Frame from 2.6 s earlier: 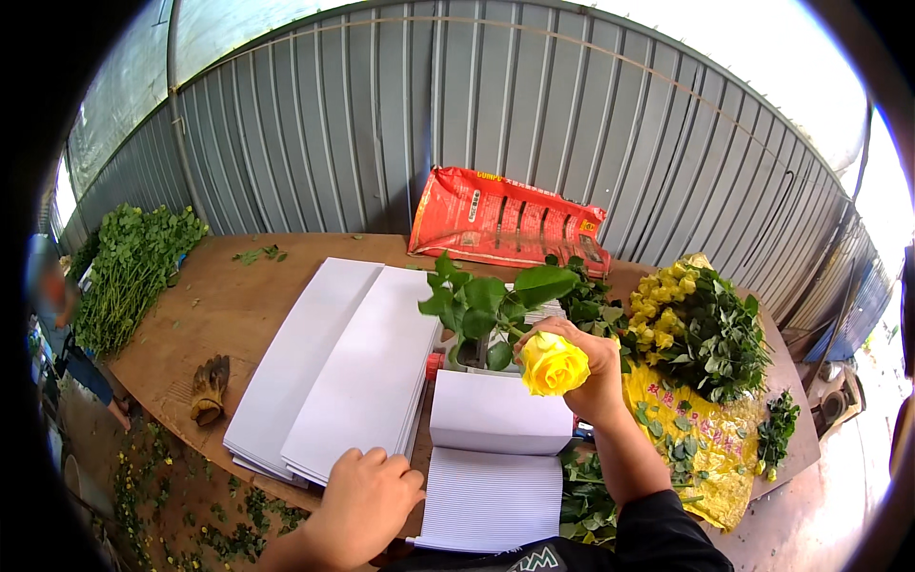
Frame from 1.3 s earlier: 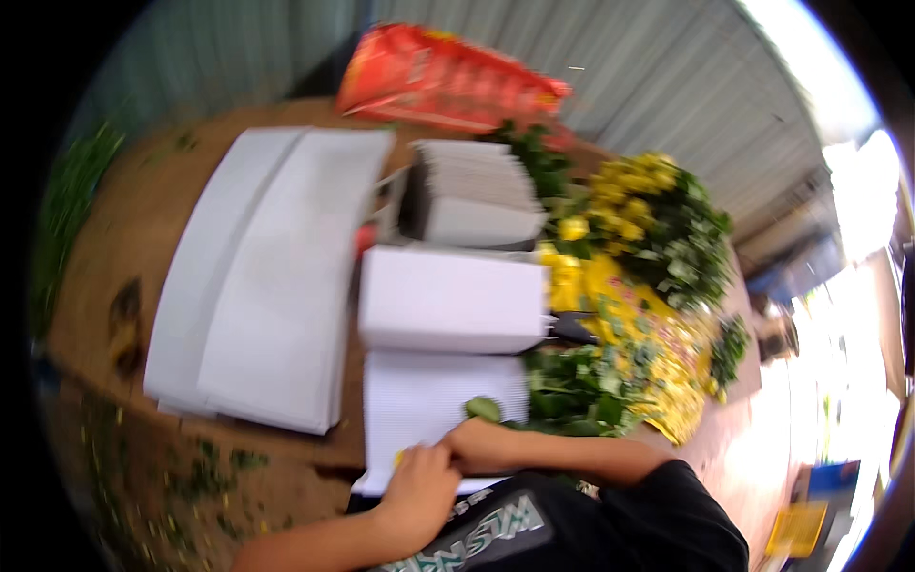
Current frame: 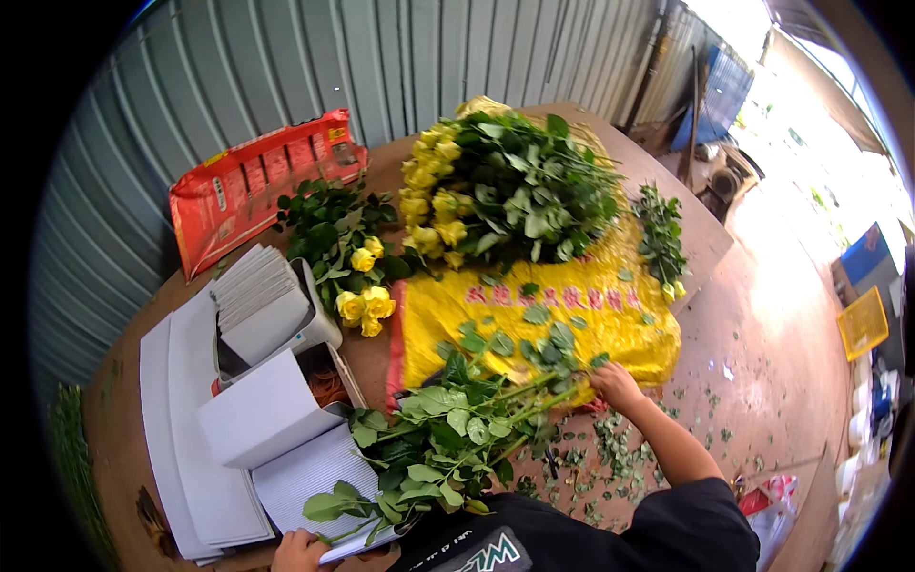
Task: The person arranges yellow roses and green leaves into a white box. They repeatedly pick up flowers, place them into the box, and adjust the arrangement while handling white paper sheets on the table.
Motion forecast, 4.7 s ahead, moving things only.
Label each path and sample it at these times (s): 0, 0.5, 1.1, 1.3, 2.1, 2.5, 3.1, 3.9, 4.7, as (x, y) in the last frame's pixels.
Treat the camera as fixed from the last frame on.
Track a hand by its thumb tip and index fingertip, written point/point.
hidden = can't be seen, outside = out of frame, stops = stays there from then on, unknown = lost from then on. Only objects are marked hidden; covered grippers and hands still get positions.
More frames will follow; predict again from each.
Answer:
black stapler: hidden hidden hidden (430, 387) hidden hidden (379, 348) stops
pair of yellow roses: hidden hidden hidden hidden hidden hidden hidden (534, 224) (571, 260)
right hand: (595, 388)/(593, 385) (572, 326)/(579, 325) (431, 410)/(423, 406) (446, 386)/(435, 390) (486, 376)/(482, 380) (489, 374)/(481, 374) (402, 316)/(398, 315) (517, 245)/(517, 225) (566, 266)/(559, 253)

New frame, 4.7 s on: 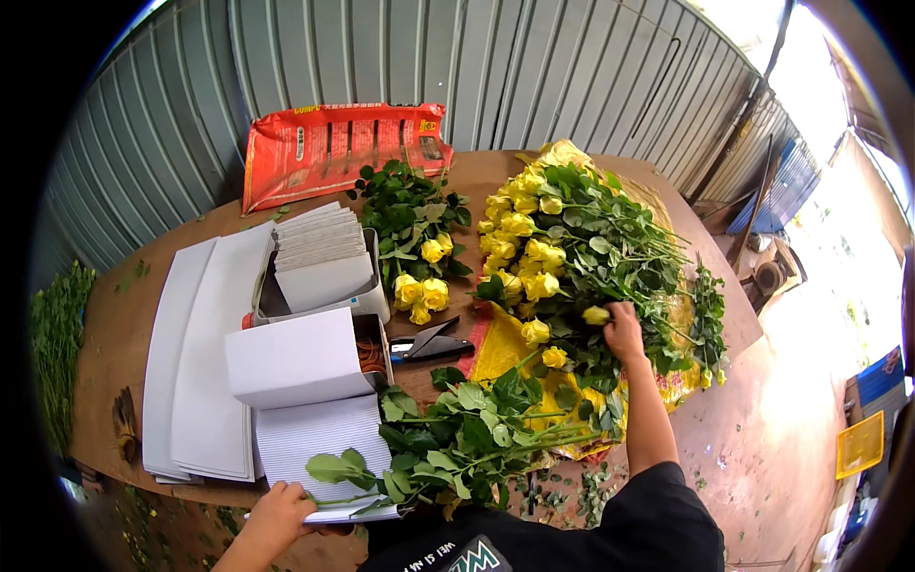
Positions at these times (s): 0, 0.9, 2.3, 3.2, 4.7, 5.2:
pair of yellow roses: (618, 317) (654, 320) (349, 458) (367, 479) stops
pair of yellow roses: hidden hidden hidden hidden (598, 255) (627, 224)
right hand: (611, 321)/(609, 308) (649, 316)/(654, 288) (354, 445)/(336, 422) (573, 305)/(566, 288) (595, 257)/(585, 250) (624, 223)/(628, 202)

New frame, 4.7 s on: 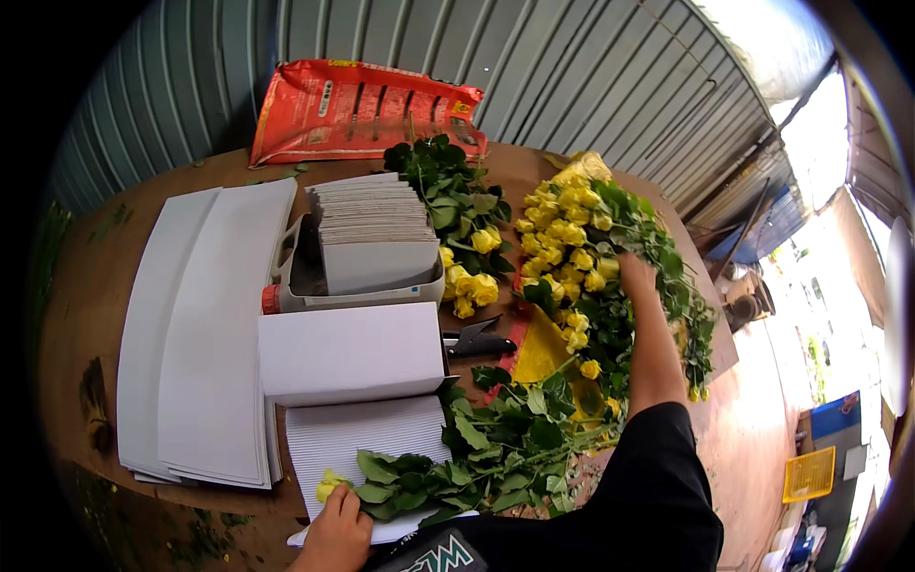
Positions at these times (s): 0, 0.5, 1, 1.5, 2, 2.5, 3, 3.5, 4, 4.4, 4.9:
pair of yellow roses: (629, 272) (686, 259) (595, 189) hidden hidden hidden hidden hidden hidden hidden hidden
pair of yellow roses: hidden hidden hidden (603, 246) (669, 284) (706, 290) (652, 303) (400, 451) (401, 449) (411, 440) (407, 441)
left hand: (365, 546)/(357, 525) (366, 547)/(358, 523) (372, 545)/(362, 522) (369, 550)/(360, 525) (369, 544)/(362, 521) (377, 544)/(363, 521) (379, 539)/(366, 517) (390, 526)/(383, 514) (424, 538)/(373, 506) (425, 540)/(381, 509) (427, 540)/(385, 507)
right hand: (626, 273)/(618, 265) (685, 258)/(690, 241) (581, 209)/(567, 167) (602, 254)/(597, 241) (677, 279)/(679, 257) (707, 285)/(719, 261) (661, 311)/(656, 273) (398, 459)/(379, 450) (396, 458)/(389, 446) (413, 441)/(401, 426) (395, 456)/(395, 438)

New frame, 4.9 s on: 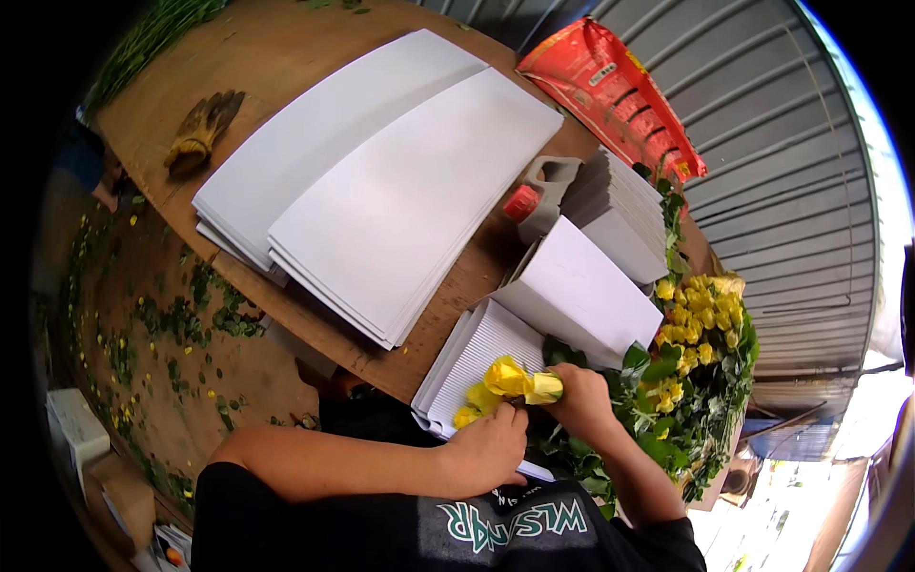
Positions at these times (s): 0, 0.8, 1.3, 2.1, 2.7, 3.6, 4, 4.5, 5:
pair of yellow roses: (555, 393) (536, 379) (541, 388) (552, 396) (538, 403) (531, 404) (531, 404) (541, 404) (544, 396)
single yellow rose with leafy stem: hidden hidden (697, 440) (687, 445) (589, 370) (568, 350) (570, 367) stops
white corrugated paper sheet: hidden hidden hidden hidden hidden (530, 466) (530, 466) (516, 477) (523, 507)
left hand: (518, 484)/(499, 435) (537, 477)/(503, 419) (502, 413)/(509, 391) (479, 396)/(495, 372) (489, 403)/(498, 374) (507, 350)/(521, 349) (497, 364)/(508, 350) (466, 432)/(507, 353) (476, 407)/(512, 353)
right hand: (536, 399)/(547, 384) (537, 367)/(543, 360) (519, 373)/(522, 366) (685, 443)/(689, 437) (589, 369)/(592, 353) (530, 355)/(532, 353) (537, 388)/(543, 366) (575, 492)/(601, 474) (620, 532)/(669, 483)

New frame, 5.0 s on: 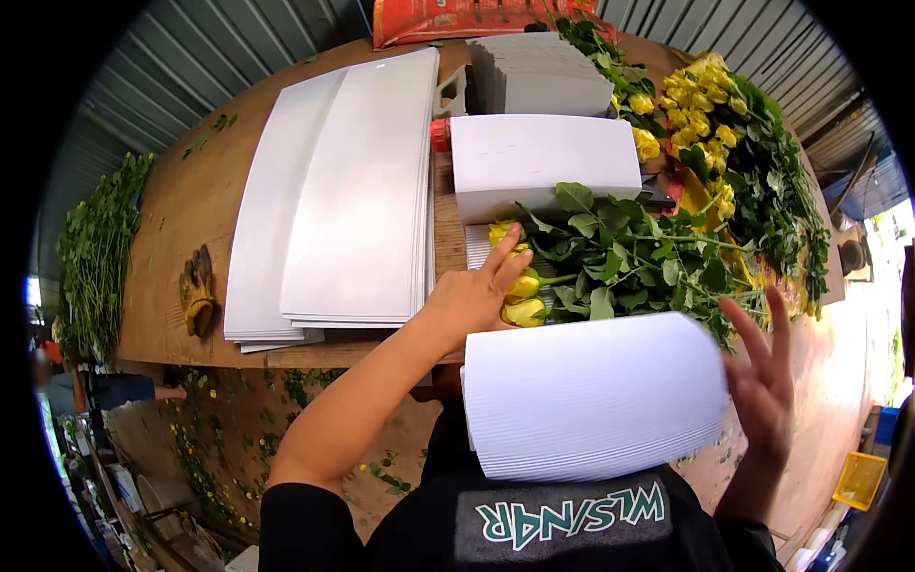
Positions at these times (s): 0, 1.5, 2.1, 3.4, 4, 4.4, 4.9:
white corrugated paper sheet: (593, 398) (551, 245) (568, 246) (552, 234) (548, 231) stops
pair of yellow roses: hidden hidden hidden (732, 192) (724, 222) (799, 212) (666, 293)
left hand: (524, 325)/(522, 256) (493, 343)/(484, 358) (484, 302)/(476, 303) (558, 330)/(552, 258) (561, 333)/(554, 265) (562, 332)/(556, 261) (556, 297)/(565, 255)
right hand: (729, 374)/(758, 286) (626, 256)/(663, 226) (626, 262)/(664, 235) (714, 205)/(715, 208) (725, 224)/(722, 209) (796, 214)/(804, 196) (671, 291)/(656, 251)

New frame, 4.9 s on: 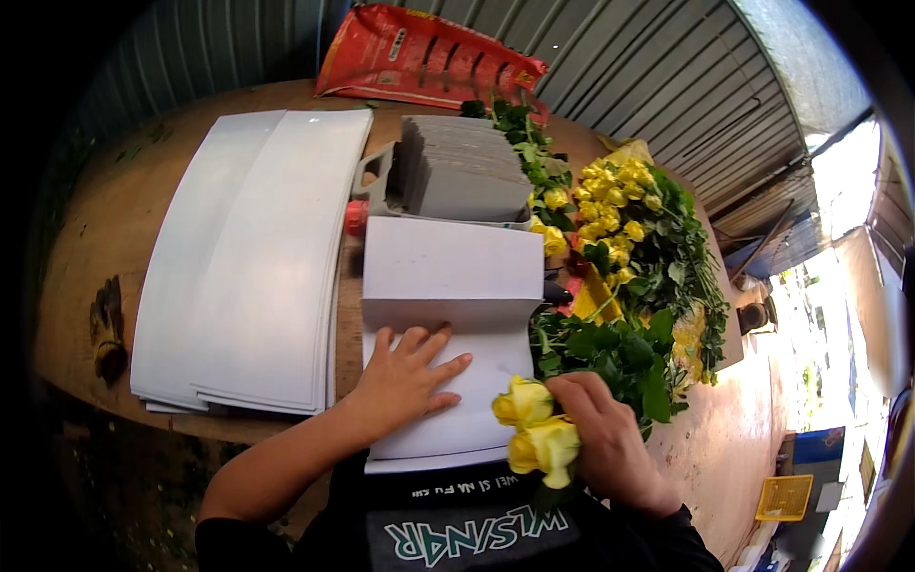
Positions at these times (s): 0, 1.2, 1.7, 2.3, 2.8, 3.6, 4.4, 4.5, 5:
white corrugated paper sheet: (452, 336) (456, 317) stops
pair of yellow roses: (560, 418) (475, 423) (469, 427) (483, 429) (481, 425) (484, 427) (488, 427) (490, 427) (497, 422)
pair of yellow roses: hidden hidden hidden hidden (644, 276) (670, 275) (731, 309) (731, 310) (715, 328)
left hand: (457, 399)/(468, 360) (445, 411)/(445, 401) (434, 418)/(432, 411) (425, 465)/(418, 422) (423, 469)/(413, 432) (424, 469)/(417, 428) (424, 458)/(419, 416) (423, 458)/(423, 416) (432, 458)/(436, 405)
right hand: (566, 413)/(555, 381) (481, 444)/(477, 435) (467, 441)/(466, 438) (588, 268)/(586, 265) (640, 289)/(640, 268) (663, 281)/(665, 256) (734, 301)/(742, 284) (735, 304)/(743, 286) (701, 310)/(715, 288)

